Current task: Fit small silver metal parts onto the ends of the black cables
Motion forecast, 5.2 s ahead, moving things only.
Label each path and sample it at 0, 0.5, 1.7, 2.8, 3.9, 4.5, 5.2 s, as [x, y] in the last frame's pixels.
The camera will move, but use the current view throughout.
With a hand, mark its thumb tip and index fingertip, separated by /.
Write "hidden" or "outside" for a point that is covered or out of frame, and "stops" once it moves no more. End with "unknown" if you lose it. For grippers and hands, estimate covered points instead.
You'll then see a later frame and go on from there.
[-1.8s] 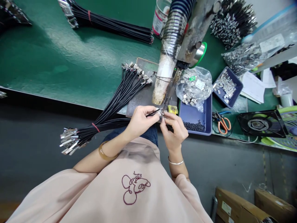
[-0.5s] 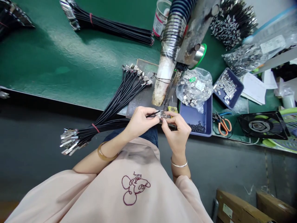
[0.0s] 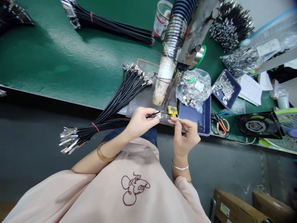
small silver metal connector: [165, 115] [164, 113] [164, 114] [164, 120] stops
left hand: [159, 117]/[156, 123] [159, 116]/[156, 122] [159, 116]/[159, 122] [157, 122]/[155, 126] [159, 125]/[157, 126] stops
right hand: [176, 123]/[178, 119] [165, 118]/[164, 121] [164, 119]/[164, 121] [171, 123]/[170, 123] [186, 113]/[187, 115] [161, 125]/[159, 125] [166, 122]/[165, 122]

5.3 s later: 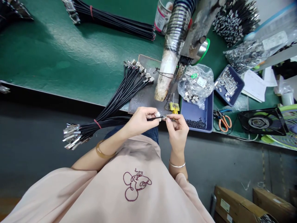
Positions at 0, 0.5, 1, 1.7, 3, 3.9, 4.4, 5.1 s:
left hand: [159, 122]/[156, 123] [159, 122]/[155, 123] [159, 121]/[155, 123] [158, 121]/[155, 124] [161, 113]/[160, 116] [161, 116]/[160, 120] [160, 117]/[161, 119] [161, 120]/[163, 121]
right hand: [168, 118]/[166, 118] [167, 119]/[166, 119] [167, 119]/[167, 118] [165, 120]/[164, 120] [167, 115]/[168, 117] [175, 116]/[175, 117] [193, 106]/[195, 108] [186, 109]/[187, 111]

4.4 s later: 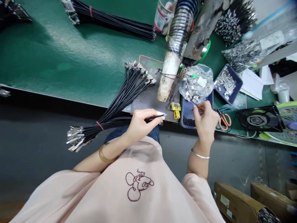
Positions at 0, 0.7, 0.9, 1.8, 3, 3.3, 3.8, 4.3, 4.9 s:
small silver metal connector: hidden [186, 107] [186, 114] [165, 118] [168, 111] stops
left hand: [163, 117]/[164, 119] [164, 120]/[165, 121] [163, 118]/[162, 122] [167, 124]/[163, 126] [165, 113]/[162, 117] [164, 112]/[162, 116] [165, 115]/[165, 118] [163, 112]/[165, 114] [164, 112]/[166, 115]
right hand: [195, 105]/[196, 108] [187, 108]/[188, 111] [185, 114]/[188, 119] [168, 119]/[166, 120] [168, 117]/[167, 119] [168, 117]/[166, 118] [170, 117]/[169, 118] [168, 114]/[168, 116] [169, 114]/[168, 117]

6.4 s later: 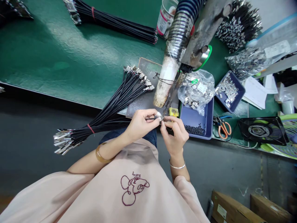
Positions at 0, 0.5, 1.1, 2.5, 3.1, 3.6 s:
black cable bundle with metal plugs on both ends: [104, 118] [101, 118] [98, 120] [101, 120] stops
small silver metal connector: [163, 119] [165, 122] [164, 126] [165, 124] [165, 121] [164, 117]
left hand: [160, 120]/[159, 122] [159, 123]/[158, 126] [160, 127]/[159, 127] [157, 126]/[156, 129] [159, 121]/[159, 125] [158, 119]/[159, 122]
right hand: [164, 123]/[162, 126] [168, 125]/[168, 123] [184, 121]/[185, 123] [167, 121]/[168, 119] [184, 128]/[186, 122] [167, 121]/[167, 121]

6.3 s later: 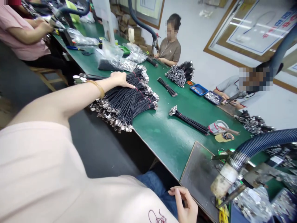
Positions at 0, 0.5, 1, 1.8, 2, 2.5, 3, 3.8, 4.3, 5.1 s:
black cable bundle with bare wire tips: [188, 121] [188, 121] [188, 121] [179, 117] [173, 129] [172, 161] [176, 168] [164, 152] [139, 151] [166, 157]
right hand: [176, 188]/[173, 192] [166, 182]/[163, 187] [162, 182]/[160, 185] [165, 176]/[164, 170] [169, 152]/[171, 140] [183, 147]/[180, 151] [185, 164]/[183, 164] [172, 151]/[169, 146] [170, 165]/[166, 152] [181, 155]/[174, 147]

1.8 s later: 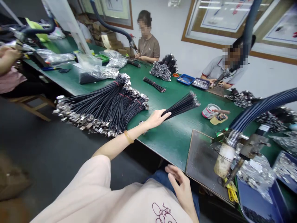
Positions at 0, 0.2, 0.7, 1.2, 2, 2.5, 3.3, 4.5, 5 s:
black cable bundle with bare wire tips: [169, 112] [165, 126] [171, 157] [175, 162] [162, 150] [137, 156] [165, 154] [177, 151] [179, 152]
left hand: [171, 115]/[167, 118] [161, 127]/[159, 132] [160, 184]/[154, 174] [165, 178]/[162, 167] [147, 149]/[148, 156] [120, 135]/[132, 142] [166, 171]/[160, 156] [190, 150]/[176, 143] [190, 150]/[180, 143]
right hand: [170, 172]/[168, 166] [167, 149]/[168, 136] [177, 141]/[175, 145] [179, 157]/[179, 157] [169, 147]/[165, 143] [171, 161]/[165, 149] [179, 148]/[171, 142] [244, 209]/[238, 207] [260, 192]/[256, 191]

